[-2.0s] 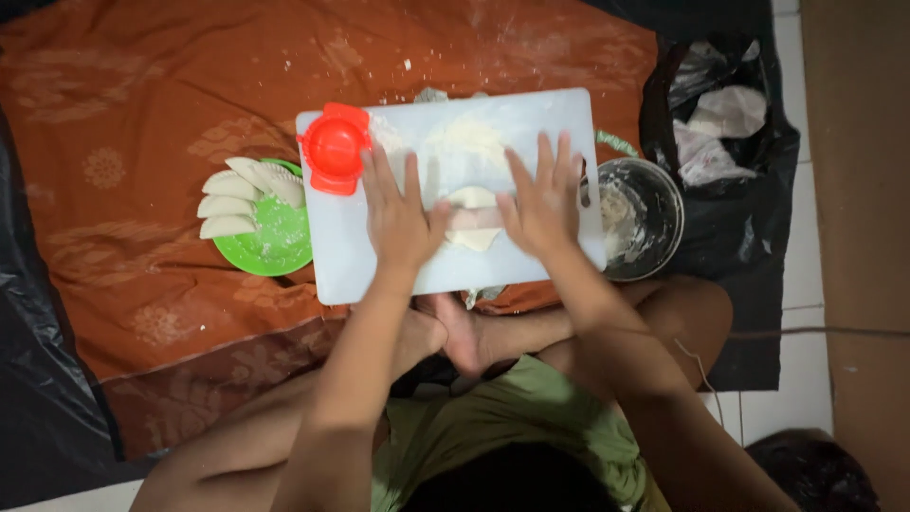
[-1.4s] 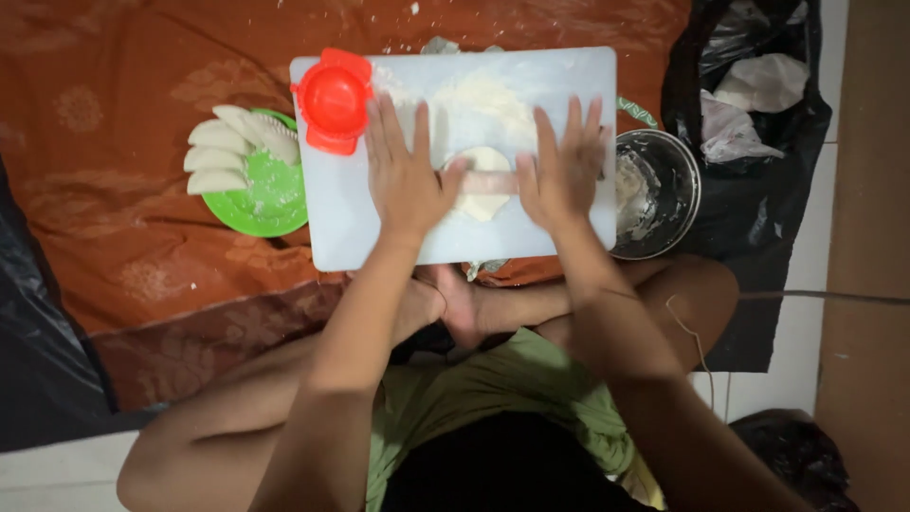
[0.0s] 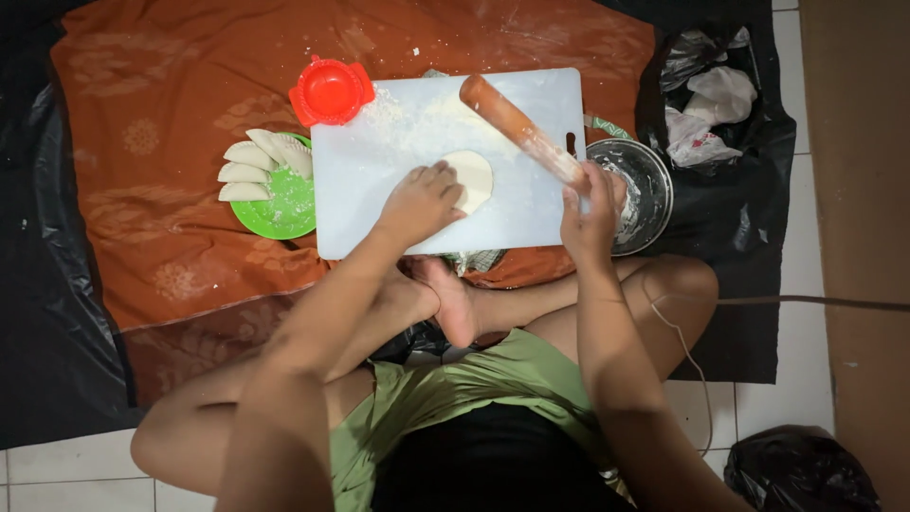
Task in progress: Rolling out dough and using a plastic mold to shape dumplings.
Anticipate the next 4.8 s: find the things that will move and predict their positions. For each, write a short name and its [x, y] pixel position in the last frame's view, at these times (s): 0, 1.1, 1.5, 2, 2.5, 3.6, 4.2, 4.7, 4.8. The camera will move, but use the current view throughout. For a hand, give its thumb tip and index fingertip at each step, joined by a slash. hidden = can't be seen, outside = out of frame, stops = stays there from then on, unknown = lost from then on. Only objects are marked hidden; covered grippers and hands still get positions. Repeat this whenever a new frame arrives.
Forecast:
wooden rolling pin: [537, 142] [467, 177] [468, 187] [465, 205] [483, 174] [472, 210] [473, 212] [469, 202] [473, 212]
left hand: [463, 213]/[459, 187] [434, 124]/[410, 98] [443, 161]/[402, 127] [436, 195]/[408, 162] [463, 241]/[455, 224] [453, 192]/[430, 159] [454, 214]/[428, 178] [442, 189]/[411, 153] [442, 206]/[421, 172]
right hand: [567, 187]/[580, 165] [490, 130]/[499, 102] [497, 170]/[498, 130] [497, 189]/[504, 158] [519, 201]/[529, 177] [487, 215]/[489, 173] [497, 212]/[504, 168] [491, 194]/[497, 154] [501, 214]/[506, 177]

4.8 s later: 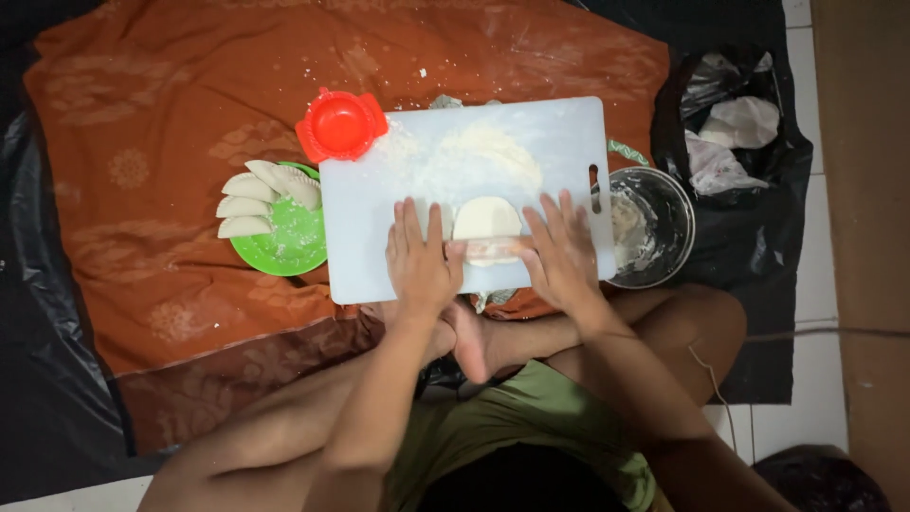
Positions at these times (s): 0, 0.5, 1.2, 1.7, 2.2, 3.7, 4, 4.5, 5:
wooden rolling pin: [492, 247] [495, 229] [532, 178] [560, 174] [555, 188] [483, 228] [489, 233] [543, 194] [572, 179]
flat round piece of dough: [486, 230] [486, 230] [486, 230] [481, 216] [480, 218] [479, 215] [479, 215] [479, 205] [484, 195]
left hand: [460, 242]/[436, 207] [469, 216]/[426, 170] [447, 240]/[433, 216] [472, 200]/[465, 191] [507, 260]/[500, 244] [457, 214]/[428, 178] [456, 240]/[434, 205] [498, 233]/[486, 209] [438, 199]/[449, 193]
right hand: [521, 249]/[525, 209] [530, 207]/[534, 169] [572, 210]/[581, 184] [586, 221]/[601, 193] [583, 229]/[596, 201] [516, 223]/[520, 187] [532, 242]/[527, 220] [574, 232]/[589, 209] [589, 232]/[615, 210]

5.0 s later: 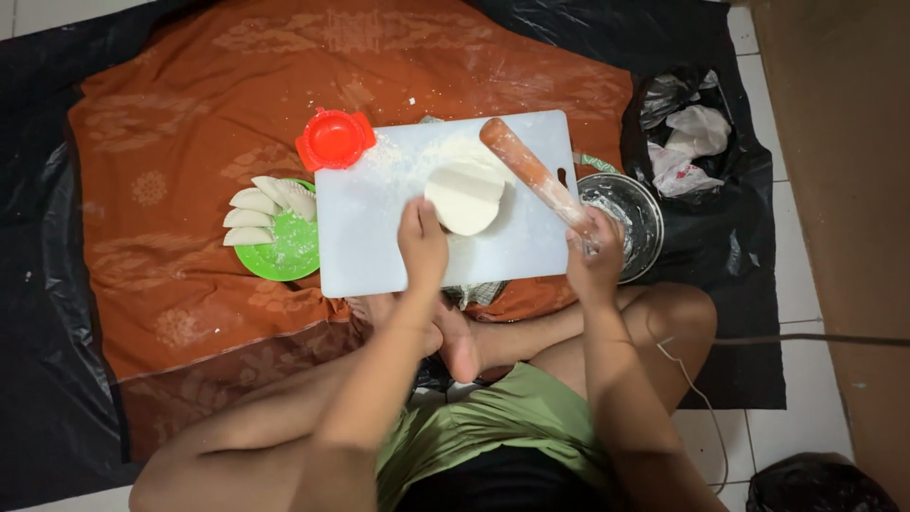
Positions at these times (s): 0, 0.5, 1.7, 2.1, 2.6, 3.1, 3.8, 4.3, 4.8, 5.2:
wooden rolling pin: [546, 185] [471, 244] [467, 244] [462, 199] [481, 236] [542, 176] [466, 256] [463, 241] [461, 213] [473, 246]
flat round piece of dough: [465, 198] [463, 223] [463, 223] [463, 223] [463, 223] [467, 213] [473, 235] stops
left hand: [424, 201]/[435, 198] [454, 231]/[429, 204] [443, 247]/[408, 215] [431, 160]/[399, 132] [451, 259]/[423, 217] [479, 235]/[475, 219] [463, 243]/[434, 211] [449, 214]/[421, 179] [435, 158]/[414, 132] [469, 231]/[443, 197]
right hand: [565, 232]/[586, 211] [492, 255]/[493, 225] [498, 239]/[507, 209] [488, 142]/[505, 115] [514, 250]/[514, 222] [569, 218]/[583, 195] [496, 263]/[493, 247] [489, 218]/[500, 180] [488, 164]/[501, 132] [504, 236]/[514, 198]

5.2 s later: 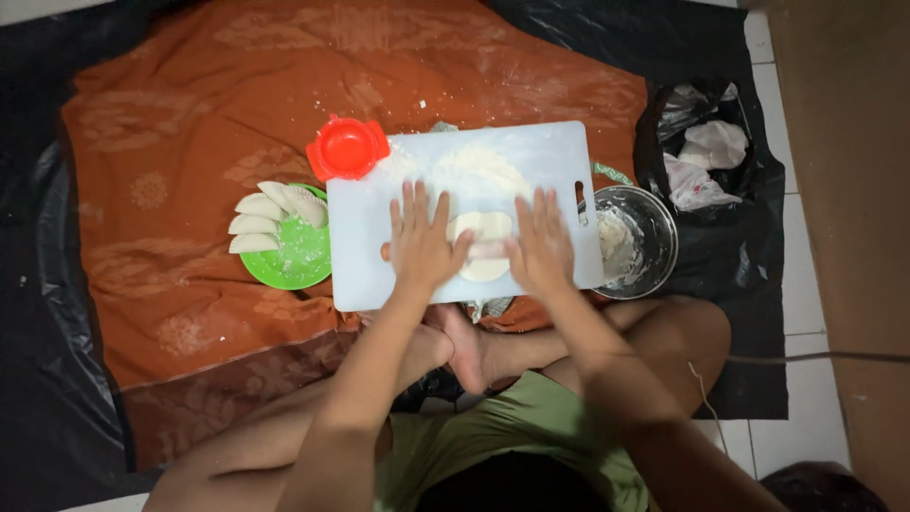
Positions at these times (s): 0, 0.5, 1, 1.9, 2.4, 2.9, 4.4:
wooden rolling pin: [475, 249] [481, 244] [515, 228] [572, 194] [479, 272] [476, 218] [488, 263]
left hand: [473, 233]/[444, 196] [475, 235]/[446, 198] [481, 280]/[475, 264] [451, 218]/[462, 210] [463, 254]/[440, 226] [444, 167]/[426, 145] [466, 281]/[452, 257]
right hand: [508, 239]/[519, 199] [510, 234]/[524, 196] [550, 240]/[554, 227] [604, 242]/[622, 221] [508, 282]/[515, 260] [510, 174]/[520, 141] [522, 274]/[522, 245]

